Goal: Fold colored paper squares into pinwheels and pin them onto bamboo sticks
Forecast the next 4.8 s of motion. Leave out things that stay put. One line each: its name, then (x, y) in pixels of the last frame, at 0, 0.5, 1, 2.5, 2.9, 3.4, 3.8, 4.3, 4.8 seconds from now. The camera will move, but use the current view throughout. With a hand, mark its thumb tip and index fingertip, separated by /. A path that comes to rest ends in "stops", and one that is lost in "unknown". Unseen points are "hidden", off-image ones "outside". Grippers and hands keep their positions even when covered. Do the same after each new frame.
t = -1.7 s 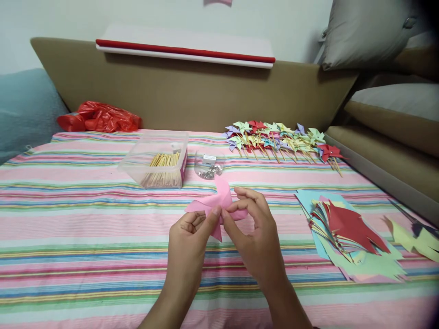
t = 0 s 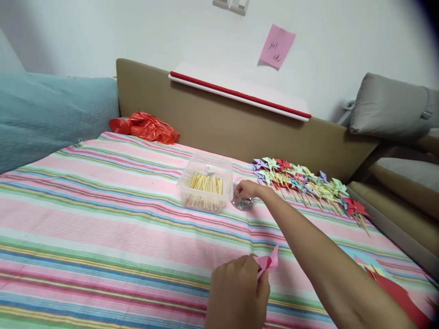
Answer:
pink paper pinwheel: (268, 262) (267, 262) (270, 263) (277, 240) (277, 240) (300, 256) (301, 258) (303, 259) (307, 259)
left hand: (257, 272)/(259, 278) (256, 271)/(261, 274) (259, 274)/(264, 276) (280, 241)/(262, 258) (280, 246)/(261, 262) (304, 259)/(296, 273) (305, 261)/(302, 273) (309, 263)/(303, 269) (313, 270)/(306, 277)
right hand: (234, 198)/(235, 196) (234, 199)/(236, 197) (234, 200)/(236, 197) (301, 274)/(293, 254) (336, 269)/(327, 261) (319, 275)/(314, 275) (317, 275)/(309, 275) (319, 273)/(312, 272) (317, 275)/(314, 278)

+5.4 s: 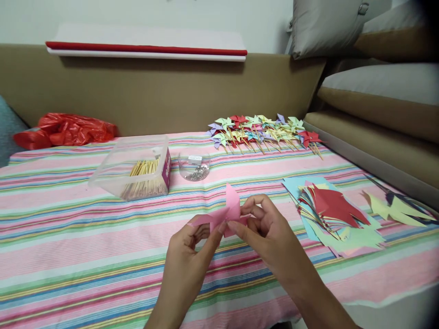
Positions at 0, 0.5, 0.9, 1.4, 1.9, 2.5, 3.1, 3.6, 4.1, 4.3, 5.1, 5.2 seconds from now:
pink paper pinwheel: (226, 214) (230, 217) (228, 225) (225, 234) (223, 248) (225, 248) (225, 245) (225, 225) (252, 198) (242, 196) (249, 188) (246, 189)
small metal pin: hidden hidden hidden hidden hidden hidden hidden hidden (250, 202) (240, 200) (247, 191) (245, 193)
left hand: (225, 226)/(223, 229) (226, 230)/(228, 222) (221, 232)/(226, 224) (215, 238)/(225, 228) (216, 246)/(228, 236) (217, 244)/(226, 234) (212, 239)/(226, 234) (217, 233)/(219, 220) (125, 154)/(126, 160) (148, 155)/(143, 155) (148, 175)/(143, 174) (149, 173)/(143, 173)
right hand: (232, 221)/(240, 211) (230, 223)/(228, 224) (232, 223)/(231, 228) (232, 226)/(229, 227) (236, 229)/(231, 232) (239, 231)/(231, 233) (239, 232)/(229, 233) (229, 223)/(228, 230) (253, 202)/(245, 197) (246, 200)/(236, 194) (252, 189)/(241, 187) (251, 189)/(240, 187)

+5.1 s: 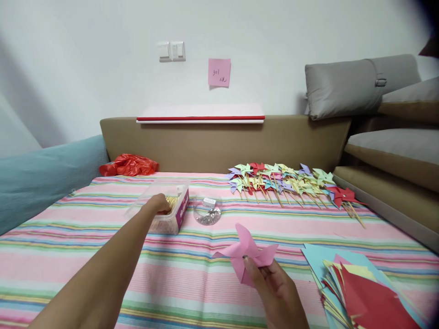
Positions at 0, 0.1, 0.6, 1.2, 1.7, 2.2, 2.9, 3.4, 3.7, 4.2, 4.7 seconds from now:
pink paper pinwheel: (246, 254) (244, 255) (248, 252) (220, 294) (192, 315) (195, 312) (194, 312) outside (179, 320) (222, 256) (224, 256)
bamboo stick: hidden hidden (177, 182) (216, 258) (206, 276) (206, 283) (204, 287) (194, 307) (194, 299) (202, 271) (207, 277)
small metal pin: (244, 257) (242, 258) (249, 254) hidden hidden hidden hidden hidden hidden (227, 256) (228, 256)
left hand: (171, 209)/(168, 207) (172, 208)/(168, 206) (175, 188)/(178, 193) (211, 265)/(215, 266) (198, 283)/(201, 281) (202, 295)/(202, 287) (195, 296)/(201, 291) (189, 298)/(189, 300) (190, 291)/(190, 299) (197, 279)/(209, 296) (204, 288)/(203, 320)
right hand: (246, 257)/(241, 249) (246, 257)/(240, 249) (250, 255)/(246, 253) (238, 287)/(232, 273) (217, 310)/(210, 305) (212, 308)/(204, 301) (213, 309)/(203, 304) outside/(193, 312) (204, 318)/(195, 309) (226, 257)/(227, 252) (229, 257)/(227, 253)

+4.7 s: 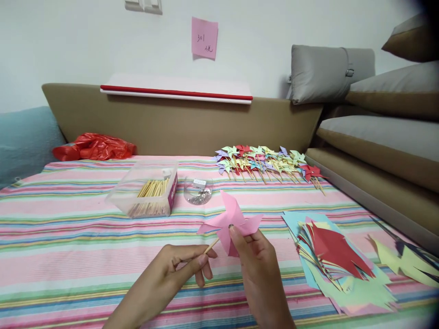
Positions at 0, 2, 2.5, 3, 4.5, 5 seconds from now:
pink paper pinwheel: (231, 223) (299, 162) stops
right hand: (232, 225)/(227, 224) (303, 177)/(308, 175) (302, 181)/(308, 179) (340, 208)/(343, 216) (247, 247)/(238, 229) (236, 253)/(227, 234)

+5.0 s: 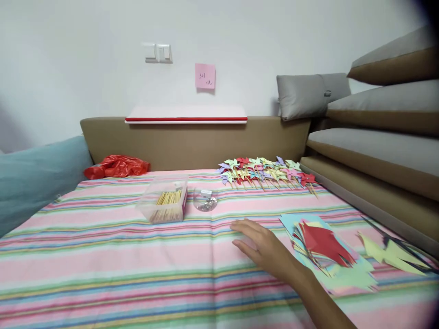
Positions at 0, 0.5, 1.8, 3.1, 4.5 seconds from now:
red paper square: (324, 243) (324, 243) (320, 236) (317, 236) (229, 243)
right hand: (238, 244)/(231, 231) (314, 246)/(308, 228) (321, 251)/(314, 241) (324, 247)/(317, 237) (238, 230)/(233, 230)

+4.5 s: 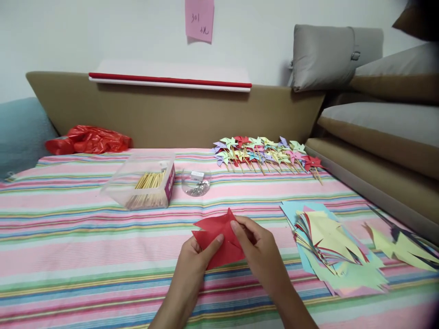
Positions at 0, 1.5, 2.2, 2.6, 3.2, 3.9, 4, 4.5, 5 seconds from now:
red paper square: (219, 239) (213, 220) (219, 224) (217, 226) (227, 240) (230, 229) (226, 231) (208, 227) (208, 227)
left hand: (225, 234)/(227, 233) (211, 230)/(213, 221) (219, 237)/(222, 232) (221, 237)/(220, 233) (228, 246)/(226, 235) (229, 240)/(225, 238) (226, 237)/(222, 242) (205, 226)/(206, 233) (208, 229)/(207, 237)
right hand: (232, 223)/(226, 221) (226, 241)/(221, 240) (230, 235)/(230, 238) (227, 237)/(229, 240) (229, 243)/(224, 244) (232, 231)/(226, 228) (228, 233)/(223, 229) (240, 236)/(243, 219) (227, 245)/(220, 246)

